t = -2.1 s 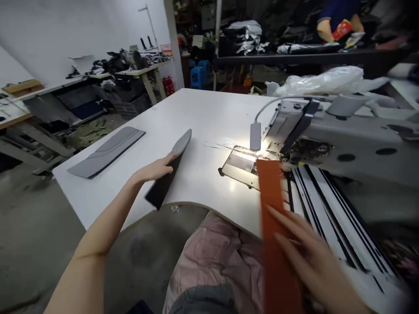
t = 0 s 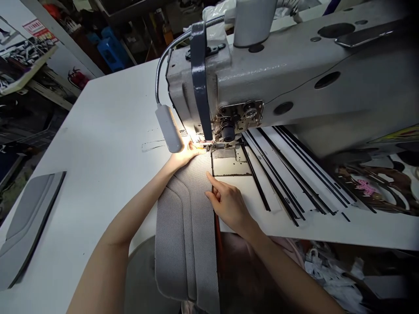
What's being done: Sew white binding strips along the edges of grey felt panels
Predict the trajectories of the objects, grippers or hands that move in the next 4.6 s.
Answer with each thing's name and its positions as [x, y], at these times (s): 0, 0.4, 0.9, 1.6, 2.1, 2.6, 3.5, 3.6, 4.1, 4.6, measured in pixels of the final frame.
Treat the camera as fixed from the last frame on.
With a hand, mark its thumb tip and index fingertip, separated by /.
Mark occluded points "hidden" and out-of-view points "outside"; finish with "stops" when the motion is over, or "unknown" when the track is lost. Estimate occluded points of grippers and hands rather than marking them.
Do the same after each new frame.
orange fabric strip: [218, 240] [216, 242] [215, 232] [216, 244] [217, 244] [215, 241] hidden hidden hidden [216, 224]
white binding strip: hidden hidden hidden [266, 177] [263, 194] [233, 248] [209, 245] [211, 238] [212, 232] [208, 223]
right hand: [209, 191]/[202, 174] [208, 190]/[203, 173] [307, 194]/[300, 194] [284, 174]/[290, 172] [267, 203]/[260, 191] [209, 194]/[198, 178] [206, 189]/[201, 188] [206, 190]/[200, 190] [212, 188]/[202, 177] [220, 251]/[218, 254]

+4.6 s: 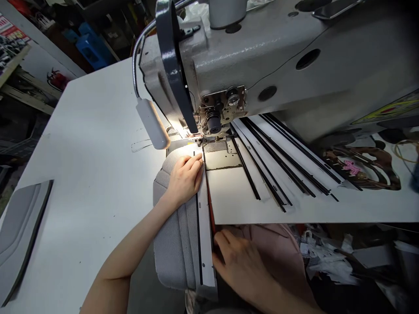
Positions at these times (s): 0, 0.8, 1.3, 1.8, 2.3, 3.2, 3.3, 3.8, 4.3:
rounded grey felt panel: [179, 222] [180, 214] [176, 190] [171, 173] [170, 163] [172, 156] [173, 156] [174, 148] [172, 141]
white binding strip: [204, 218] [203, 200] [201, 183] [201, 169] [201, 160] [200, 153] [200, 153] [199, 148] [200, 146]
left hand: [202, 169]/[205, 166] [200, 170]/[206, 163] [199, 172]/[206, 163] [201, 174]/[207, 165] [199, 165]/[206, 157] [202, 170]/[205, 169] [202, 171]/[204, 172] [193, 167]/[204, 165] [193, 157]/[202, 155]
right hand: [218, 243]/[216, 247] [215, 234]/[206, 204] [209, 229]/[206, 198] [205, 222]/[205, 195] [205, 209]/[204, 186] [211, 190]/[206, 191] [212, 189]/[206, 190] [211, 180]/[204, 179] [219, 170]/[205, 169]

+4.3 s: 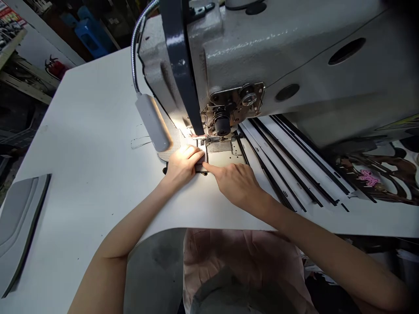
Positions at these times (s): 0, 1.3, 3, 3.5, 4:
rounded grey felt panel: [174, 140] [169, 129] [131, 220] [145, 252] [160, 253]
angular grey felt panel: [21, 229] [21, 229] [21, 229] [26, 238] [78, 230]
orange fabric strip: hidden hidden [179, 257] [147, 199] [174, 199]
white binding strip: [203, 146] hidden [145, 204] hidden hidden
left hand: [195, 157]/[205, 156] [194, 146]/[199, 143] [124, 275]/[147, 247] [36, 265]/[19, 261] [57, 242]/[56, 218]
right hand: [223, 172]/[208, 170] [211, 167]/[205, 160] [153, 214]/[144, 186] [142, 207]/[131, 184] [165, 204]/[158, 184]

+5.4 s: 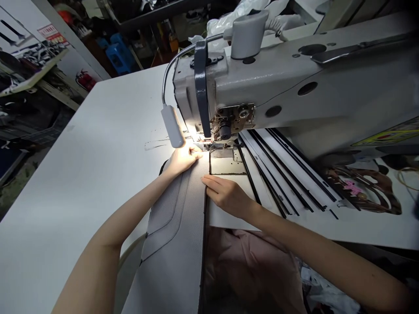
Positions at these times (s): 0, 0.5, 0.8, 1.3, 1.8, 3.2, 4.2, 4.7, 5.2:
rounded grey felt panel: [162, 170] [164, 166] [163, 169] [162, 174] [161, 179] [160, 178] hidden hidden hidden
angular grey felt panel: [177, 231] [180, 219] [178, 226] [188, 227] [175, 245] [175, 240] [181, 227] [184, 220] [183, 208]
white binding strip: hidden hidden hidden [276, 153] [246, 171] [207, 235] [206, 225] [207, 212] [207, 196]
right hand: [209, 185]/[207, 189] [212, 180]/[208, 186] [210, 180]/[206, 181] [278, 165]/[279, 165] [257, 182]/[256, 177] [203, 214]/[199, 192] [209, 227]/[210, 191] [213, 217]/[211, 186] [208, 212]/[211, 184]

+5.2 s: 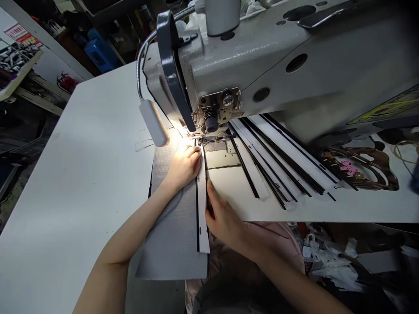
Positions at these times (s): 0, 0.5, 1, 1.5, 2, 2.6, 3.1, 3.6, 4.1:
angular grey felt panel: [175, 209] [175, 193] [174, 180] [171, 170] [170, 163] [169, 160] [168, 157] [169, 153] [167, 149]
white binding strip: [202, 192] [202, 176] [203, 167] [201, 158] [201, 150] [199, 149] [199, 150] [198, 148] hidden
left hand: [199, 157]/[203, 158] [201, 164]/[206, 162] [202, 161]/[204, 161] [200, 156]/[201, 159] [201, 161]/[203, 163] [202, 165]/[202, 168] [198, 170]/[205, 169] [195, 165]/[204, 162] [194, 153]/[202, 152]
right hand: [205, 208]/[206, 179] [207, 200]/[206, 177] [211, 203]/[205, 178] [204, 195]/[212, 164] [204, 180]/[211, 151] [207, 174]/[206, 177] [213, 178]/[213, 187] [211, 176]/[203, 173] [213, 164]/[203, 161]

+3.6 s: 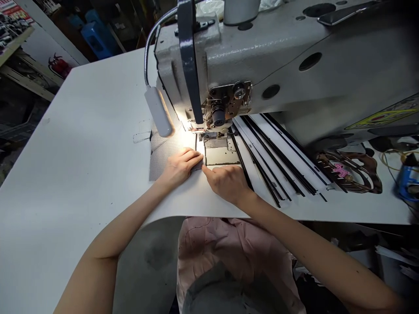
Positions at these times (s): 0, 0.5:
left hand: [196, 160]/[205, 158] [195, 148]/[202, 148]
right hand: [211, 172]/[202, 169] [213, 160]/[203, 156]

